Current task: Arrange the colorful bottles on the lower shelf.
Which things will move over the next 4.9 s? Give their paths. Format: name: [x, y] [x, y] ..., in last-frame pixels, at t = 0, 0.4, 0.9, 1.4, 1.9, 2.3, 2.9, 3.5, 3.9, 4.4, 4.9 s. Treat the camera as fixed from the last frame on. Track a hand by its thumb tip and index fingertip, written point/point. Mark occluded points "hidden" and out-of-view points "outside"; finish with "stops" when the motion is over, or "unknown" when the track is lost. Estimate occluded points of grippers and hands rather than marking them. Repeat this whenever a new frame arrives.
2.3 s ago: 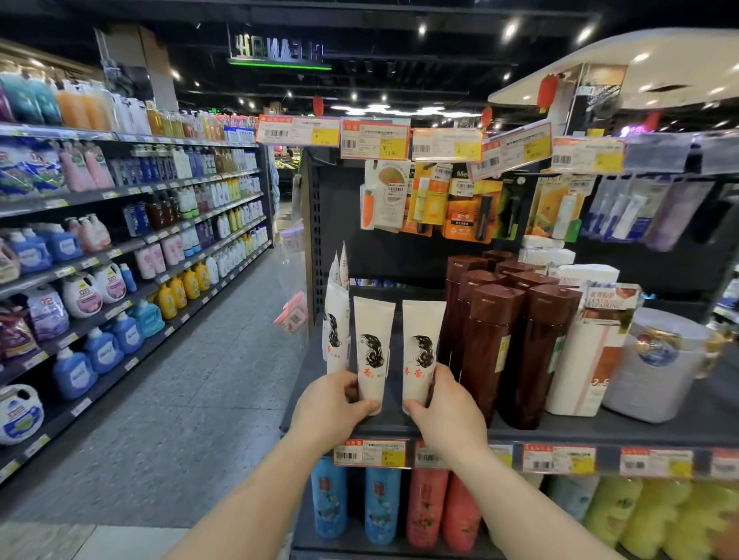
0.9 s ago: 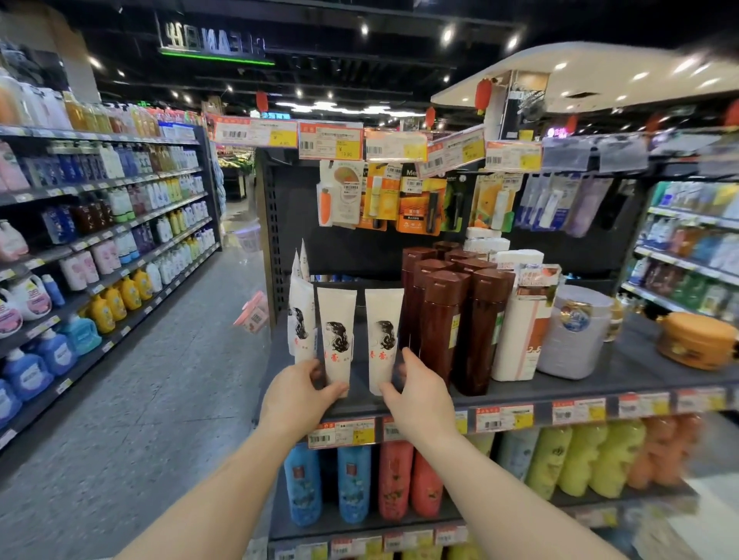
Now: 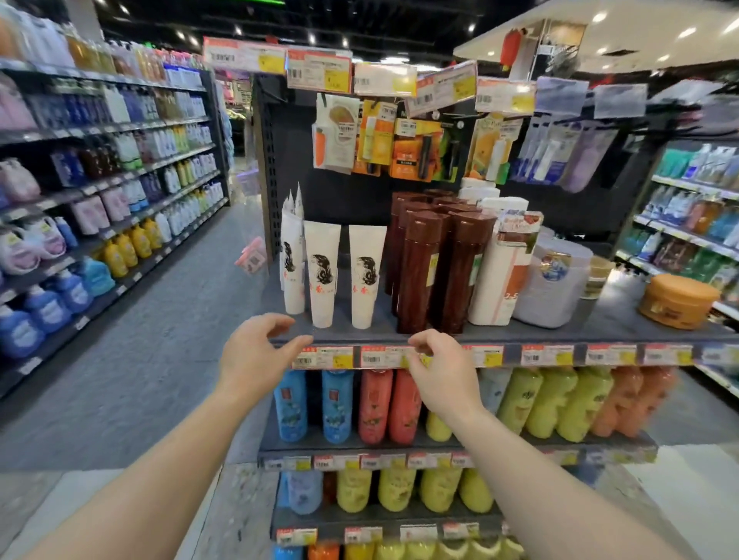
left hand: [308, 335]/[291, 320] [333, 365]/[313, 338] [295, 433]/[264, 402] [305, 419]/[290, 403] [308, 421]/[290, 402] [308, 423]/[276, 390] [375, 441]/[337, 409] [430, 419]/[396, 382] [424, 397]/[398, 397] [418, 414]/[402, 422] [416, 413]/[402, 422]
right hand: [409, 351]/[407, 341] [394, 369]/[395, 348] [352, 424]/[356, 400] [347, 428]/[353, 408] [349, 432]/[355, 410] [357, 425]/[365, 403] [448, 432]/[452, 406] [469, 408]/[470, 384] [465, 402]/[468, 378] [478, 416]/[477, 393] [466, 418]/[464, 394]

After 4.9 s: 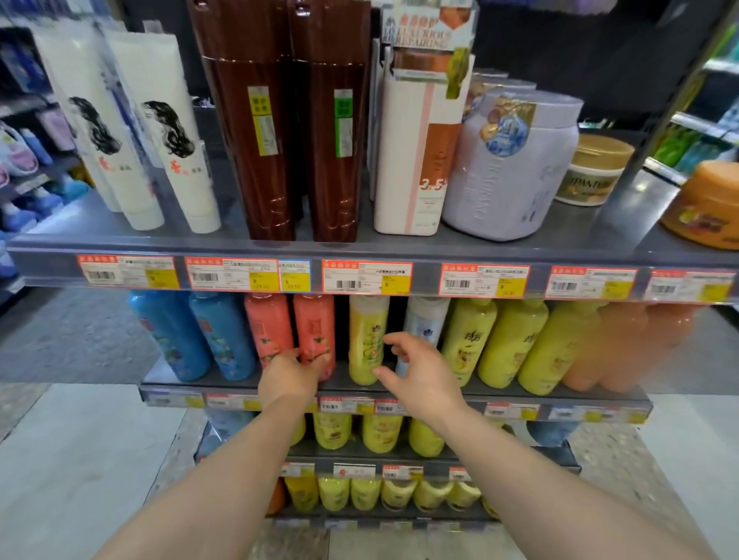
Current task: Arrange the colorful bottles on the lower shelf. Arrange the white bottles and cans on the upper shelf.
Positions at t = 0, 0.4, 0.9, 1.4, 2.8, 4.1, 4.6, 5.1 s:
left hand: [328, 352]/[313, 361] [331, 354]/[317, 362] [355, 343]/[328, 348] [451, 315]/[402, 309] [460, 193]/[386, 189] [551, 161]/[466, 99] [726, 135]/[663, 81] [674, 170]/[625, 119]
right hand: [374, 364]/[382, 333] [382, 364]/[389, 333] [428, 337]/[434, 306] [536, 309]/[527, 273] [516, 181]/[584, 104] [580, 186]/[631, 96] [729, 164]/[733, 93] outside/[715, 159]

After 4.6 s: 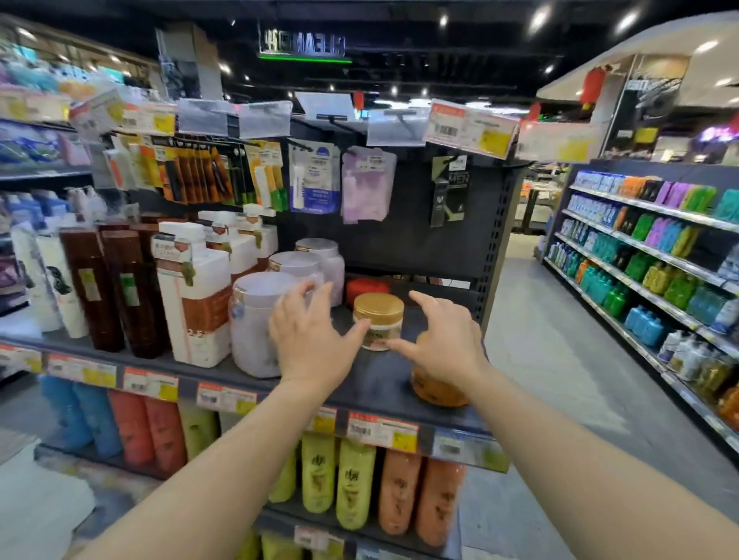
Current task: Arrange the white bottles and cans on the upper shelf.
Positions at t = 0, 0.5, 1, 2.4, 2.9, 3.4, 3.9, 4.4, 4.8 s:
gold-lidded Pantene jar: [378, 320] [381, 322] [374, 335] [341, 361] [340, 369] stops
orange jar: [438, 383] [447, 366] [431, 350] [404, 367] stops
red jar: [366, 290] [366, 290] [366, 290] [366, 290] [366, 290] [366, 293] [391, 306] [463, 359] [472, 381]
left hand: [365, 319]/[326, 280] [400, 333]/[376, 291] [384, 332]/[386, 306] [359, 311]/[369, 301] [403, 338]/[398, 304] [399, 334]/[392, 293] [397, 332]/[384, 294] [396, 331]/[384, 302] [398, 360]/[401, 318]
right hand: [384, 337]/[412, 286] [434, 372]/[443, 327] [427, 356]/[427, 316] [402, 370]/[396, 322] [408, 320]/[411, 295] [364, 311]/[367, 278] [386, 326]/[386, 293] [451, 389]/[460, 353] [470, 420]/[466, 357]

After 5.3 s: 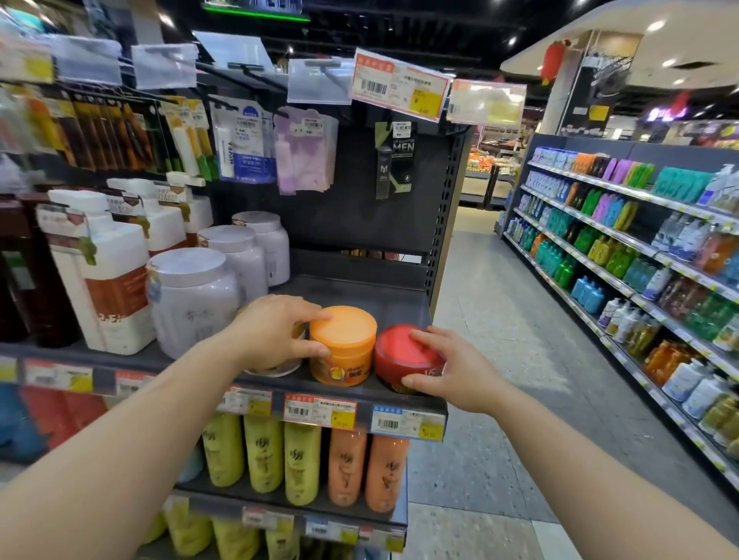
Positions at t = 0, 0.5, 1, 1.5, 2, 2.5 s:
gold-lidded Pantene jar: [275, 352] [275, 352] [274, 336] [281, 336] [267, 328] [267, 328]
red jar: [408, 357] [409, 359] [390, 358] [390, 358] [405, 360] [408, 358]
left hand: [330, 348]/[335, 307] [326, 346]/[329, 295] [288, 358]/[293, 296] [305, 357]/[301, 291] [327, 362]/[339, 319] [314, 367]/[302, 301]
right hand: [401, 379]/[411, 325] [402, 345]/[413, 322] [351, 359]/[357, 303] [355, 354]/[366, 289] [400, 379]/[403, 326] [404, 390]/[417, 321]

